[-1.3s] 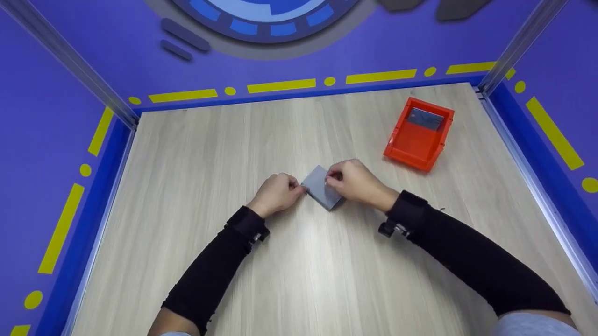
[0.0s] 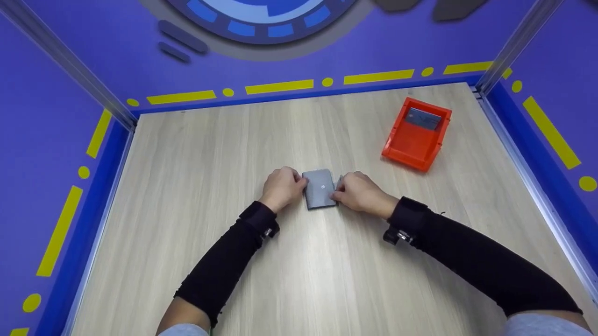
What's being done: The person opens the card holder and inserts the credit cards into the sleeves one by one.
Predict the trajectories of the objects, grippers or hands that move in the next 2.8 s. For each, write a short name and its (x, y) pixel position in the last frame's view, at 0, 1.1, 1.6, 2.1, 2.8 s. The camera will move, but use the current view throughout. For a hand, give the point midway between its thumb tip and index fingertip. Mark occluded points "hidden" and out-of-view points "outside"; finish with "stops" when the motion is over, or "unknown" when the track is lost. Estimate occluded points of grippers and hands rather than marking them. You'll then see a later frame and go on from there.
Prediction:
left hand: (307, 188) (310, 203) stops
right hand: (337, 202) (346, 188) (332, 191) (327, 193) (324, 192)

